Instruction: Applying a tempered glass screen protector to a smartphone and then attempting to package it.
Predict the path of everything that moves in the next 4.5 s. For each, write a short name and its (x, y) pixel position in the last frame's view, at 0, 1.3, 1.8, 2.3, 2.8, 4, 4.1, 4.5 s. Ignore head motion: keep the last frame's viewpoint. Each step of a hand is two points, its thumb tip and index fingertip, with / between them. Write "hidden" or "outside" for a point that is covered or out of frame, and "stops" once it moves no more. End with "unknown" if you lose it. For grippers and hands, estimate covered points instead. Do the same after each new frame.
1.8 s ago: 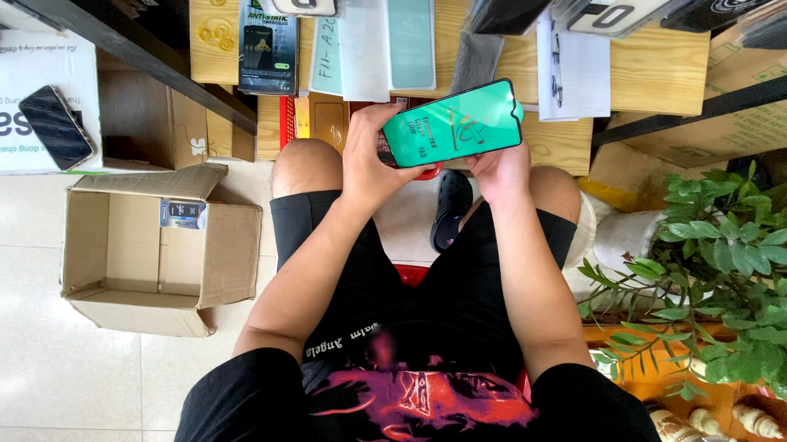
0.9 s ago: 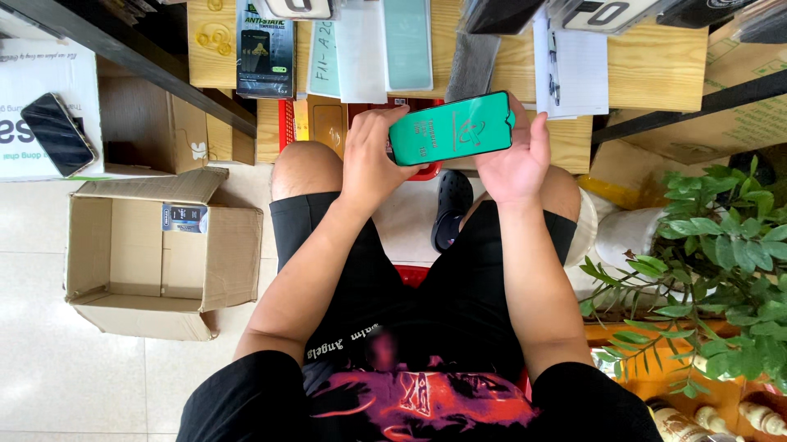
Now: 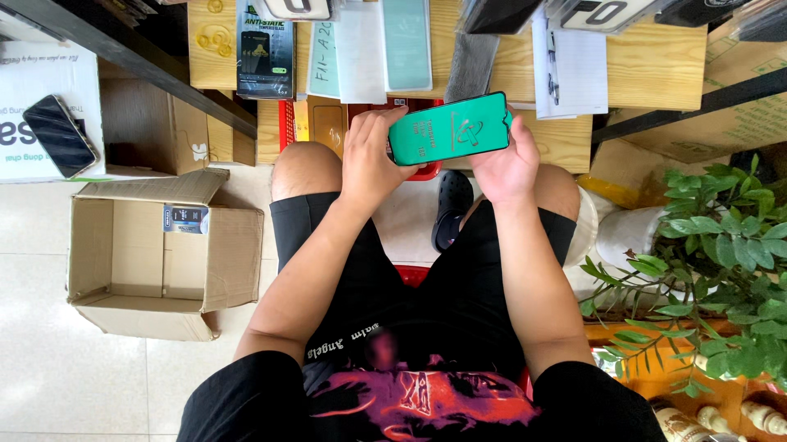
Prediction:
green-backed glass screen protector: (449, 129) (448, 130) (446, 131) (452, 140) (457, 148) (457, 136) stops
left hand: (419, 164)/(404, 112) (416, 162)/(403, 113) (412, 160)/(404, 109) (424, 164)/(417, 117) (437, 174)/(421, 122) (429, 164)/(411, 114) stops
right hand: (519, 117)/(499, 97) (511, 117)/(503, 100) (506, 118)/(502, 102) (498, 121)/(499, 111) (484, 126)/(482, 111) (512, 110)/(501, 112) (520, 106)/(502, 109) (520, 106)/(499, 110)

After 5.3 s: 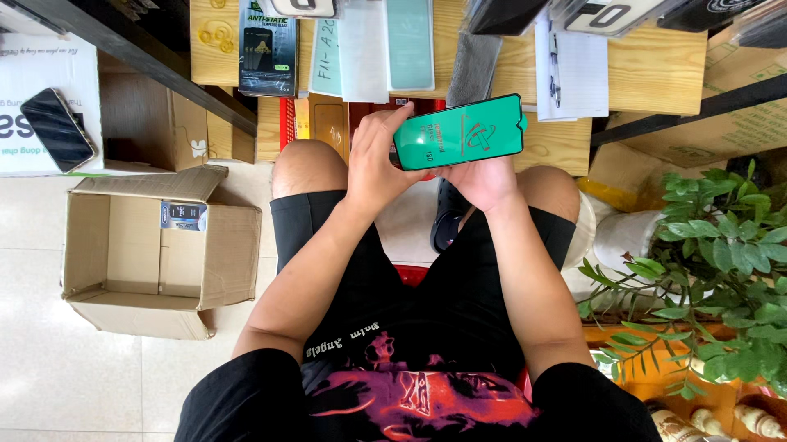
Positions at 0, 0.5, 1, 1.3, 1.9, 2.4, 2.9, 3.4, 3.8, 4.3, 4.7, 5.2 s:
green-backed glass screen protector: (459, 133) (458, 133) (454, 131) (452, 130) (450, 128) (449, 128) (450, 131) (454, 135) (442, 174) stops
left hand: (435, 164)/(411, 103) (432, 163)/(414, 107) (424, 157)/(411, 109) (419, 157)/(408, 109) (416, 157)/(406, 108) (416, 157)/(406, 110) (417, 158)/(408, 110) (424, 180)/(418, 110) (424, 153)/(433, 169) (421, 152)/(428, 167) (426, 156)/(430, 172) (423, 152)/(427, 167)
right hand: (485, 106)/(444, 121) (492, 112)/(445, 125) (526, 105)/(478, 100) (554, 105)/(505, 90) (578, 112)/(540, 89) (539, 113)/(524, 98) (519, 121)/(516, 122) (501, 116)/(506, 122) (479, 131)/(484, 133) (484, 136)/(486, 138) (485, 139)/(486, 143) (472, 143)/(471, 147)

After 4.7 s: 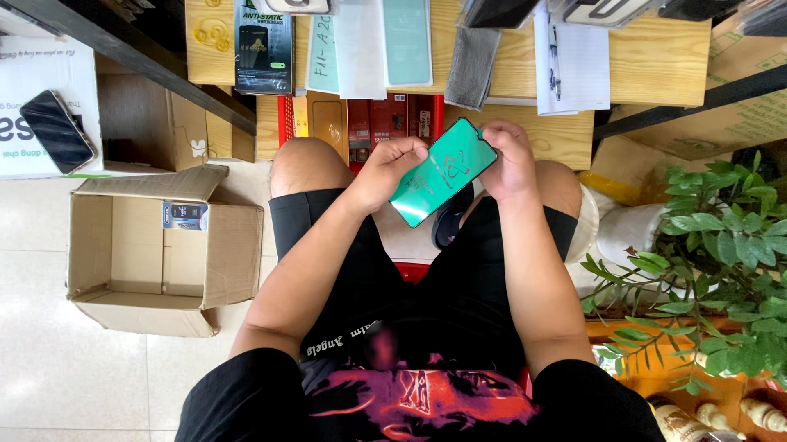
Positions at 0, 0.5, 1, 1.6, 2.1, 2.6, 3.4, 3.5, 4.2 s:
green-backed glass screen protector: (443, 171) (445, 167) (434, 159) (435, 159) (411, 127) (426, 135) (443, 152) (435, 142) (424, 135)
left hand: (424, 150)/(429, 167) (421, 146)/(426, 161) (409, 139)/(408, 156) (408, 139)/(404, 161) (376, 119)/(385, 145) (392, 128)/(397, 151) (413, 139)/(410, 163) (406, 134)/(407, 159) (398, 124)/(433, 123)
right hand: (484, 133)/(485, 137) (471, 137)/(470, 141) (446, 135)/(440, 137) (448, 131)/(438, 130) (447, 130)/(417, 147) (465, 123)/(432, 122) (529, 105)/(493, 91) (501, 112)/(475, 101) (461, 130)/(445, 130)

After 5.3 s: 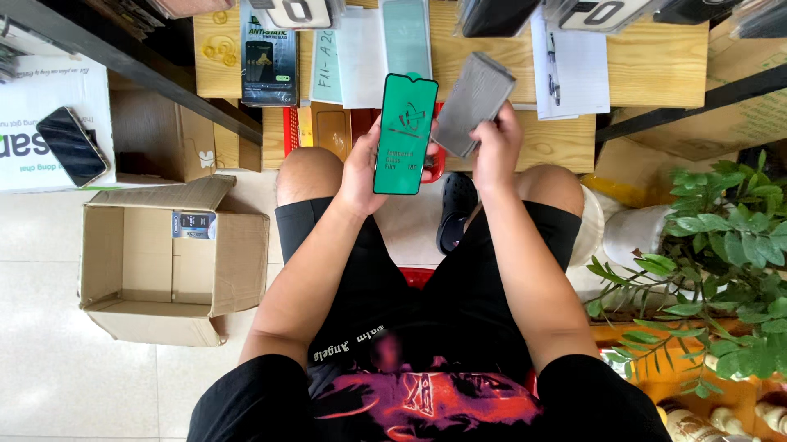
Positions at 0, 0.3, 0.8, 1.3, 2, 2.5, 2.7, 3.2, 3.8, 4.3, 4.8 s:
green-backed glass screen protector: (405, 134) (383, 120) (400, 126) (424, 140) (402, 129) (413, 136) (410, 132) (393, 119) (424, 149) (376, 125) (369, 119)
grey cleaning cloth: (473, 104) (395, 147) (404, 124) (479, 102) (408, 123) (460, 103) (463, 114) (399, 144) (476, 89) (384, 165) (420, 161)
left hand: (381, 123)/(403, 101) (360, 119)/(376, 91) (374, 126)/(393, 103) (401, 138)/(435, 122) (380, 133)/(390, 106) (393, 135)/(410, 112) (389, 130)/(415, 106) (334, 122)/(407, 110) (405, 138)/(436, 119) (347, 115)/(395, 102) (344, 105)/(375, 81)
right hand: (474, 134)/(476, 104) (415, 160)/(392, 152) (403, 149)/(393, 127) (488, 107)/(480, 97) (413, 148)/(410, 123) (465, 110)/(458, 97) (480, 109)/(475, 101) (386, 168)/(373, 150) (481, 120)/(487, 91) (374, 185)/(363, 175) (432, 147)/(421, 133)

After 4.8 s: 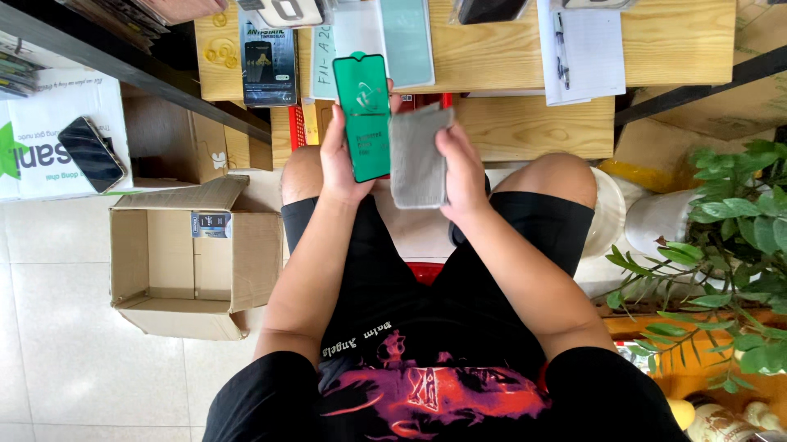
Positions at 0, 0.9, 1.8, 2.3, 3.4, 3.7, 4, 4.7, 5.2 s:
green-backed glass screen protector: (365, 117) (360, 124) (414, 159) (369, 121) (377, 118) (358, 112) (359, 111) (384, 135) (422, 151)
grey cleaning cloth: (419, 157) (396, 171) (411, 125) (374, 185) (391, 144) (385, 171) (424, 151) (484, 61) (485, 50)
left hand: (339, 104)/(369, 78) (338, 120)/(342, 87) (382, 131)/(418, 113) (340, 114)/(375, 96) (353, 110)/(392, 96) (328, 97)/(369, 73) (327, 99)/(365, 75) (350, 118)/(407, 107) (402, 123)/(440, 130)
right hand: (430, 142)/(420, 128) (392, 154)/(411, 149) (417, 117)/(423, 111) (374, 174)/(369, 173) (378, 175)/(364, 160) (375, 199)/(364, 188) (440, 125)/(433, 131) (480, 68)/(508, 30) (479, 100)/(418, 83)

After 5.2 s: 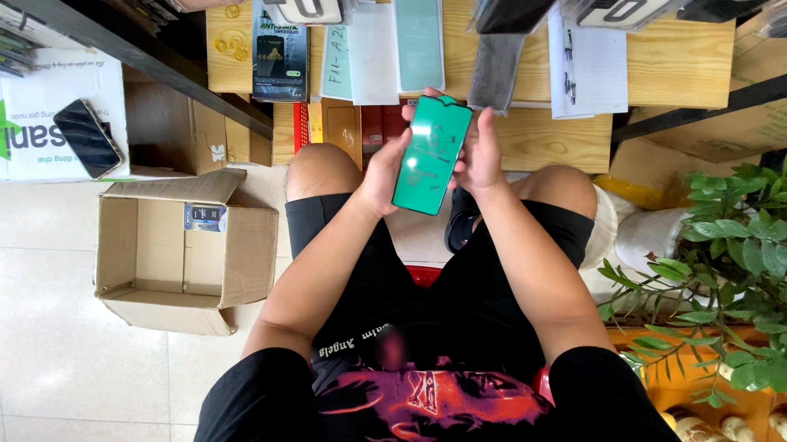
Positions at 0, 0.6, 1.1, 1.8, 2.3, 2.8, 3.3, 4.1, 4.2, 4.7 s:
green-backed glass screen protector: (432, 155) (471, 138) (485, 139) (494, 140) (481, 154) (521, 130) (522, 127) (513, 134) (516, 132) (503, 136)
white protector sleeve: (375, 54) (378, 52) (407, 78) (434, 109) (409, 162) (433, 202) (445, 218) stops
left hand: (415, 126)/(451, 135) (372, 100)/(373, 101) (374, 107)/(364, 114) (396, 134)/(396, 118) (414, 141)/(414, 145) (446, 188)/(433, 185) (460, 203)/(455, 195) stops
right hand: (491, 109)/(430, 88) (488, 96)/(483, 77) (536, 85)/(481, 70) (556, 84)/(489, 74) (521, 97)/(455, 91) (592, 78)/(524, 60) (588, 77)/(525, 59) (577, 75)/(506, 66) (580, 73)/(511, 64) (564, 76)/(495, 67)

